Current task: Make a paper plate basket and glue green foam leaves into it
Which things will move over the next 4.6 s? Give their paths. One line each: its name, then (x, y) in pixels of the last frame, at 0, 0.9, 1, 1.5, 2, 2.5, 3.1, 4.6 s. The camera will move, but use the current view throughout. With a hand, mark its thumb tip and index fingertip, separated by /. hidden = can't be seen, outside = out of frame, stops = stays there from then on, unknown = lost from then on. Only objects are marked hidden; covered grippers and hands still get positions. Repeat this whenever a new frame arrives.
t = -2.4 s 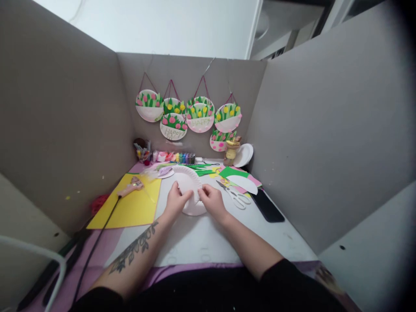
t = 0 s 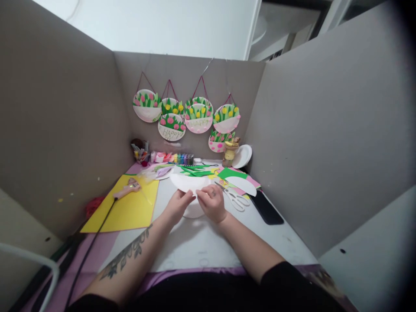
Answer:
white half paper plate: (191, 183) (198, 195) (199, 195) (199, 194) (199, 191) (200, 189) (200, 190) (202, 186)
left hand: (193, 190)/(195, 187) (192, 195)/(192, 196) (192, 195)/(191, 197) (194, 195)/(191, 199) (194, 196)/(192, 198) (193, 194)/(192, 198) (192, 193)/(191, 197) (195, 201)/(192, 196)

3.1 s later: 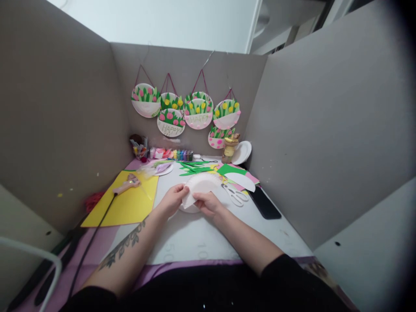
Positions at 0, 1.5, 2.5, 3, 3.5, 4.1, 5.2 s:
white half paper plate: (200, 185) (201, 181) (196, 203) (198, 206) (200, 208) (199, 211) (196, 201)
left hand: (191, 188)/(190, 192) (194, 197)/(191, 191) (193, 193)/(193, 196) (192, 192)/(191, 194) (192, 192)/(192, 194) (193, 193)/(194, 195) (189, 187)/(191, 187)
right hand: (193, 195)/(193, 187) (196, 190)/(196, 185) (196, 196)/(191, 192) (195, 196)/(192, 193) (196, 195)/(193, 193) (196, 195)/(195, 195) (255, 191)/(252, 184)

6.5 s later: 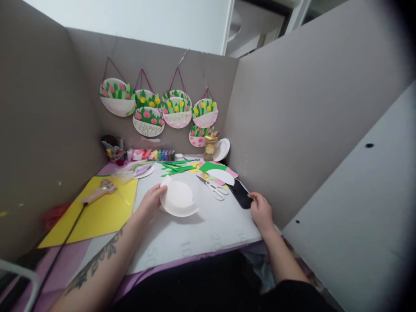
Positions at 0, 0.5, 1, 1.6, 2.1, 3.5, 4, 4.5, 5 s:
white half paper plate: (177, 199) (174, 210) (178, 217) (176, 216) (177, 216) (175, 206) (176, 204) (176, 207) (176, 203)
left hand: (169, 188)/(171, 188) (171, 190)/(170, 193) (173, 191)/(168, 196) (173, 191)/(173, 194) (174, 192)/(170, 195) (174, 191)/(171, 195) (174, 191)/(175, 194) stops
right hand: (253, 202)/(248, 195) (172, 191)/(174, 191) (171, 197)/(175, 198) (172, 196)/(175, 195) (172, 196)/(174, 197) (174, 194)/(172, 191) stops

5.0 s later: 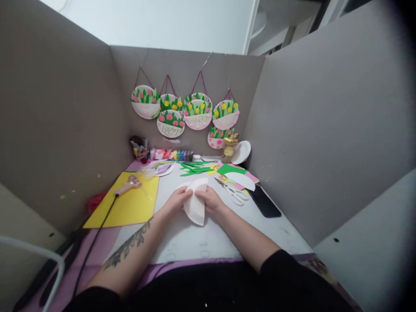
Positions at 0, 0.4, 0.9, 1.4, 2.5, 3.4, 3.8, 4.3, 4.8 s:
white half paper plate: (196, 202) (197, 199) (195, 201) (195, 194) (197, 188) (198, 185) (202, 180) stops

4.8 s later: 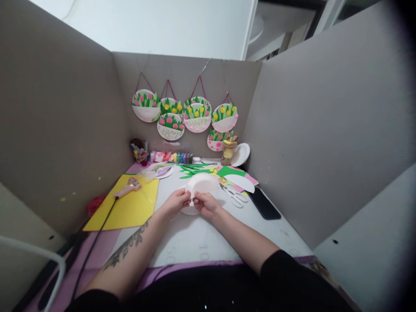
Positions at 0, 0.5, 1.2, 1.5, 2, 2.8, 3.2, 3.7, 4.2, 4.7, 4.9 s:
white half paper plate: (202, 183) (203, 183) (195, 194) (191, 185) (195, 193) (196, 191) (194, 195) (194, 206) (195, 201) (195, 187) (195, 186)
whole white paper plate: (192, 207) (192, 207) (192, 207) (192, 207) (192, 207) (192, 207) (192, 207) (192, 207) (195, 203) (193, 179) (194, 181)
left hand: (194, 192)/(190, 198) (194, 193)/(190, 200) (189, 189)/(188, 189) (184, 188)/(183, 186) (188, 191)/(188, 186) (191, 194)/(191, 190) (187, 190)/(189, 184) (180, 198)/(176, 188) (184, 190)/(184, 190) (180, 182)/(178, 179) (181, 183)/(180, 180)
right hand: (194, 192)/(195, 195) (195, 191)/(196, 194) (200, 193)/(198, 190) (199, 193)/(199, 192) (207, 188)/(202, 184) (199, 190)/(200, 188) (203, 193)/(195, 192) (217, 183)/(210, 178) (198, 195)/(194, 190) (207, 183)/(212, 171) (209, 182)/(208, 175)

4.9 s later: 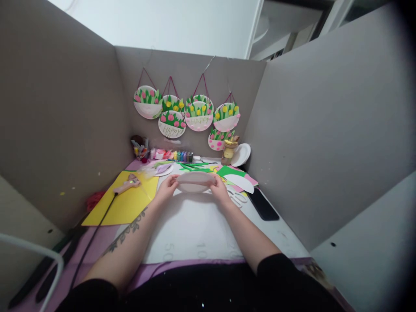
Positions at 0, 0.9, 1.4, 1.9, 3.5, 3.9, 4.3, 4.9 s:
left hand: (180, 182)/(180, 178) (178, 185)/(180, 185) (177, 186)/(179, 187) (178, 185)/(179, 187) (172, 178)/(175, 178) (173, 178)/(175, 179) (179, 182)/(176, 184) (177, 182)/(176, 183)
right hand: (209, 182)/(208, 174) (208, 183)/(208, 187) (208, 183)/(208, 186) (207, 182)/(208, 187) (215, 179)/(213, 178) (213, 179)/(212, 179) (211, 181)/(212, 176) (209, 187)/(205, 181)

